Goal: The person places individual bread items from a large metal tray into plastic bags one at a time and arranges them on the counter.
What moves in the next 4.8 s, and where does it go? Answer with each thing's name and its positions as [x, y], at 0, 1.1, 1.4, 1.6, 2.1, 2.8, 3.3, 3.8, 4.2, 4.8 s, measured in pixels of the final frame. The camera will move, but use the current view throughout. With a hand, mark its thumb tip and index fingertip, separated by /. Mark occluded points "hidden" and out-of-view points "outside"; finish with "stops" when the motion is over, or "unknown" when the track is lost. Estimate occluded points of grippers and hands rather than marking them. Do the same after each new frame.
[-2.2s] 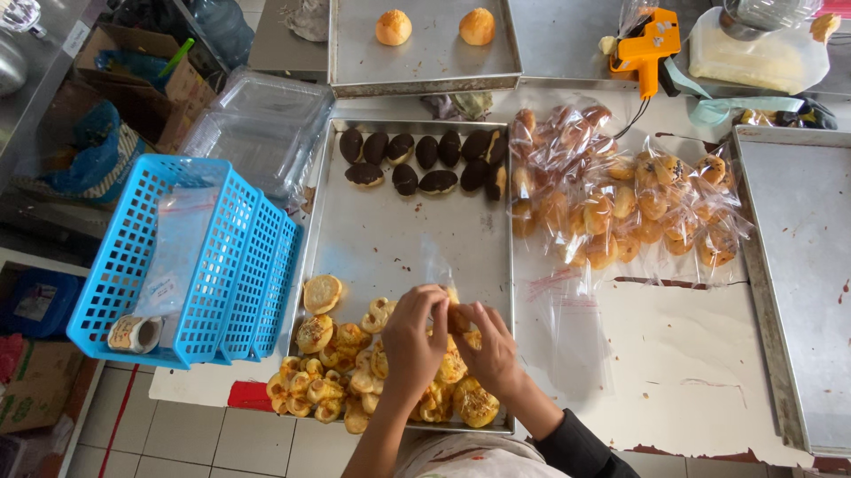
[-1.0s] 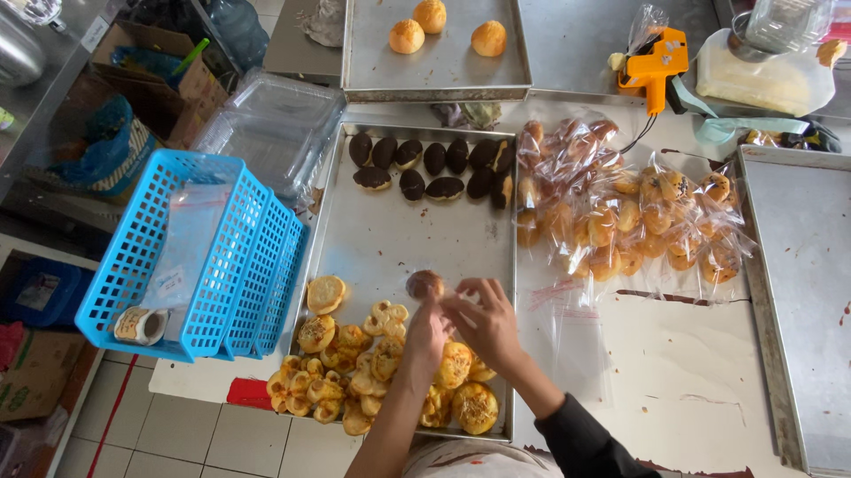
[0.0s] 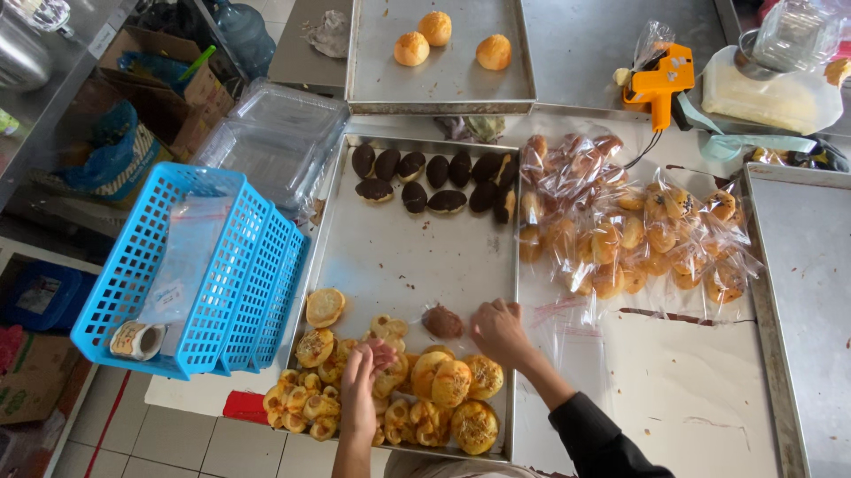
brown bun: [441, 321] [562, 237] hidden hidden hidden hidden hidden hidden hidden hidden
clear plastic bag: [448, 321] [564, 241] hidden hidden hidden hidden hidden hidden hidden hidden
clear plastic bag: hidden hidden hidden hidden [576, 355] [572, 364] [555, 365] [575, 383] [577, 356] [569, 386]
left hand: [367, 351]/[386, 345] [392, 411]/[384, 394] [426, 419]/[391, 392] [524, 421]/[516, 388] [576, 402]/[550, 385] [560, 395]/[546, 386] [553, 368]/[543, 373] [575, 367]/[569, 366] [570, 356]/[541, 325] [559, 379]/[549, 364]
right hand: [470, 332]/[477, 325] [560, 281]/[562, 264] [558, 408]/[566, 376] [579, 412]/[582, 381] [554, 413]/[557, 380] [577, 396]/[576, 385] [569, 422]/[566, 405] [590, 371]/[582, 365] [639, 347]/[626, 343] [594, 385]/[602, 363]

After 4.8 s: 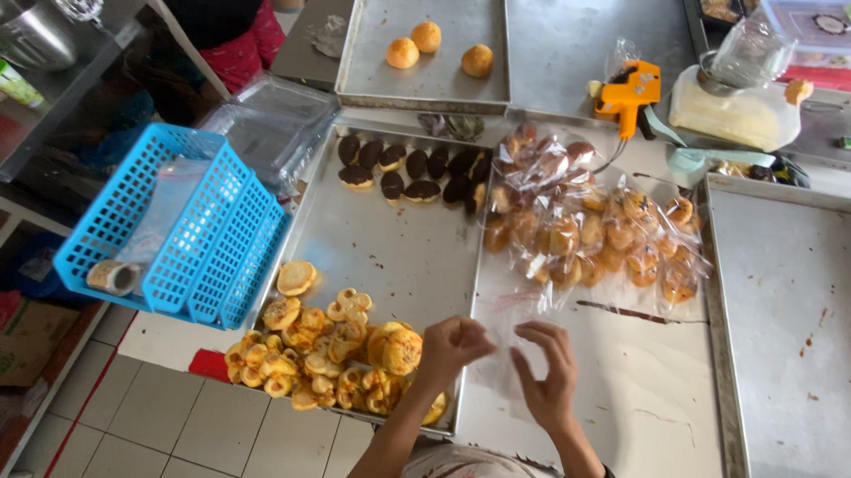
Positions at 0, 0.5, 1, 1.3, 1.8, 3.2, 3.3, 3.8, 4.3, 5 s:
chocolate-topped oval bun: [355, 177] [355, 177] [355, 177] [355, 177] [345, 177] [402, 292] [401, 300] [392, 297] [389, 266] [593, 172]
clear plastic bag: [503, 356] [389, 356] [329, 324] [288, 291] [278, 281] [368, 312] [371, 317] [384, 289] [384, 261] [591, 177]
left hand: [492, 347]/[485, 335] [396, 330]/[416, 328] [328, 303]/[350, 309] [287, 281]/[296, 274] [268, 277]/[276, 273] [372, 283]/[383, 286] [376, 286]/[387, 287] [363, 277]/[373, 276] [390, 272]/[406, 279] [458, 332]/[452, 323]
right hand: [515, 346]/[523, 326] [406, 351]/[404, 336] [339, 329]/[336, 316] [294, 304]/[288, 295] [337, 200]/[352, 152] [394, 308]/[426, 248] [393, 314]/[419, 254] [375, 310]/[390, 278] [397, 289]/[391, 262] [619, 150]/[620, 146]

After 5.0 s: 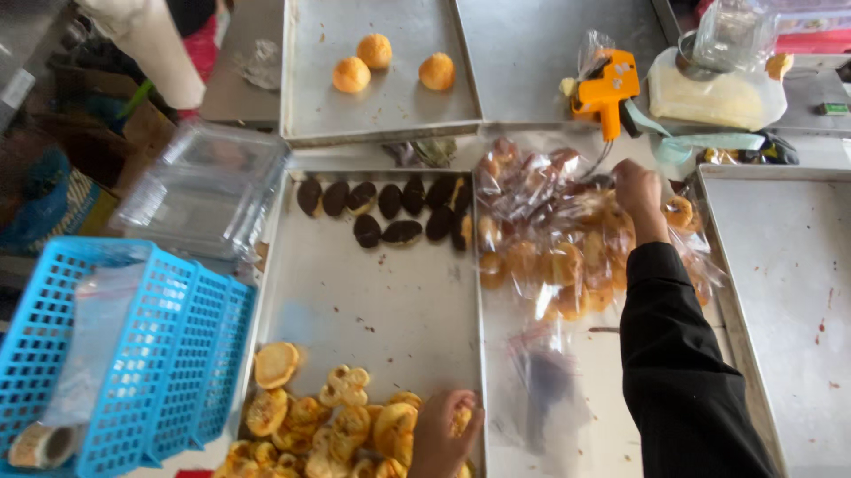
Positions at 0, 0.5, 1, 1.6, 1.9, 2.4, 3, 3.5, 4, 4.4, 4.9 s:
chocolate-topped oval bun: [367, 231] [367, 231] [367, 231] [367, 231] [367, 231] [367, 231] [367, 231] [347, 245] [369, 355] [441, 391] [427, 351]
clear plastic bag: hidden [545, 384] [547, 401] [474, 410] [423, 402] [353, 411] [319, 368] [294, 360] [348, 370] [411, 403] [420, 366]
left hand: [480, 405]/[470, 391] [545, 394]/[534, 389] [567, 417]/[540, 376] [467, 402]/[469, 400] [420, 401]/[414, 399] [368, 374]/[382, 378] [312, 364]/[320, 361] [276, 360]/[287, 357] [339, 352]/[344, 345] [415, 385]/[412, 376] [434, 381]/[434, 351]
right hand: [626, 159]/[626, 154] [595, 369]/[593, 354] [575, 404]/[577, 374] [515, 368]/[506, 374] [446, 404]/[445, 380] [369, 398]/[365, 388] [342, 314]/[345, 297] [341, 261]/[346, 220] [369, 383]/[356, 313] [451, 410]/[417, 326] [426, 397]/[417, 321]

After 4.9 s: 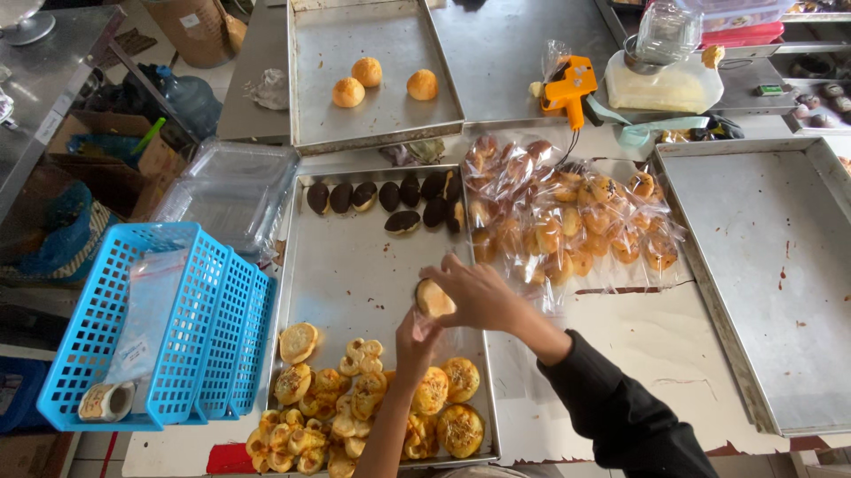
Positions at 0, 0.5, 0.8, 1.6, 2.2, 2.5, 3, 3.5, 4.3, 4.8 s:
chocolate-topped oval bun: [435, 299] [457, 311] [555, 179] [557, 153] stops
clear plastic bag: [429, 312] [457, 306] [557, 177] [558, 156] stops
chocolate-topped oval bun: [403, 222] [403, 222] [403, 222] [403, 222] [403, 222] [403, 222] [403, 222] [403, 222] [385, 240] [366, 291]
clear plastic bag: hidden hidden hidden [522, 331] [495, 349] [470, 355] [431, 333] [422, 340] [313, 300] [344, 314]
left hand: [443, 321]/[441, 303] [469, 312]/[458, 285] [532, 342]/[510, 325] [524, 357]/[509, 353] [493, 350]/[487, 332] [461, 339]/[460, 339] [426, 329]/[433, 344] [417, 327]/[428, 326] [304, 306]/[313, 303] [346, 292]/[346, 286]
right hand: [436, 331]/[424, 268] [470, 271]/[467, 268] [578, 149]/[575, 150] [520, 323]/[529, 321] [517, 351]/[510, 342] [493, 323]/[485, 324] [443, 340]/[434, 330] [421, 352]/[420, 341] [387, 257]/[382, 216] [374, 307]/[362, 249]

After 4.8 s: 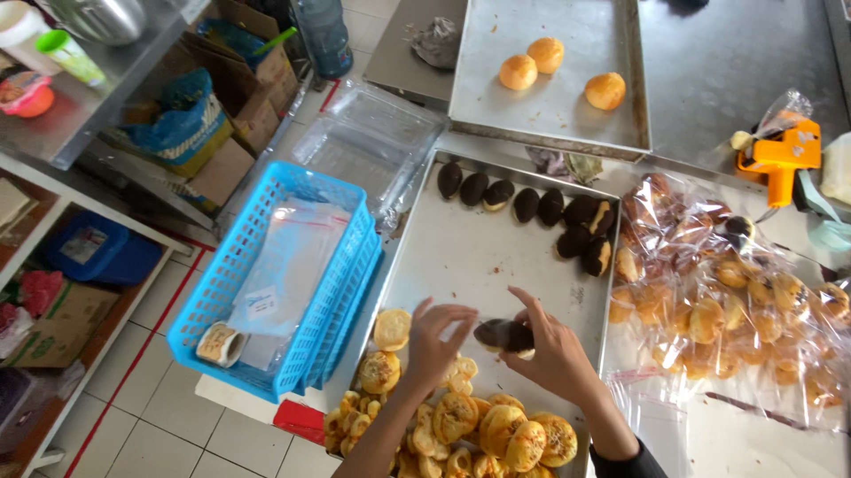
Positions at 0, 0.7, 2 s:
chocolate-topped oval bun: [504, 336] [468, 341] [731, 209]
clear plastic bag: [461, 343] [467, 335] [730, 211]
left hand: [475, 323]/[475, 315] [454, 316]/[470, 316] [635, 437]/[622, 415]
right hand: [505, 353]/[512, 287] [479, 368]/[485, 320] [670, 417]/[681, 402]

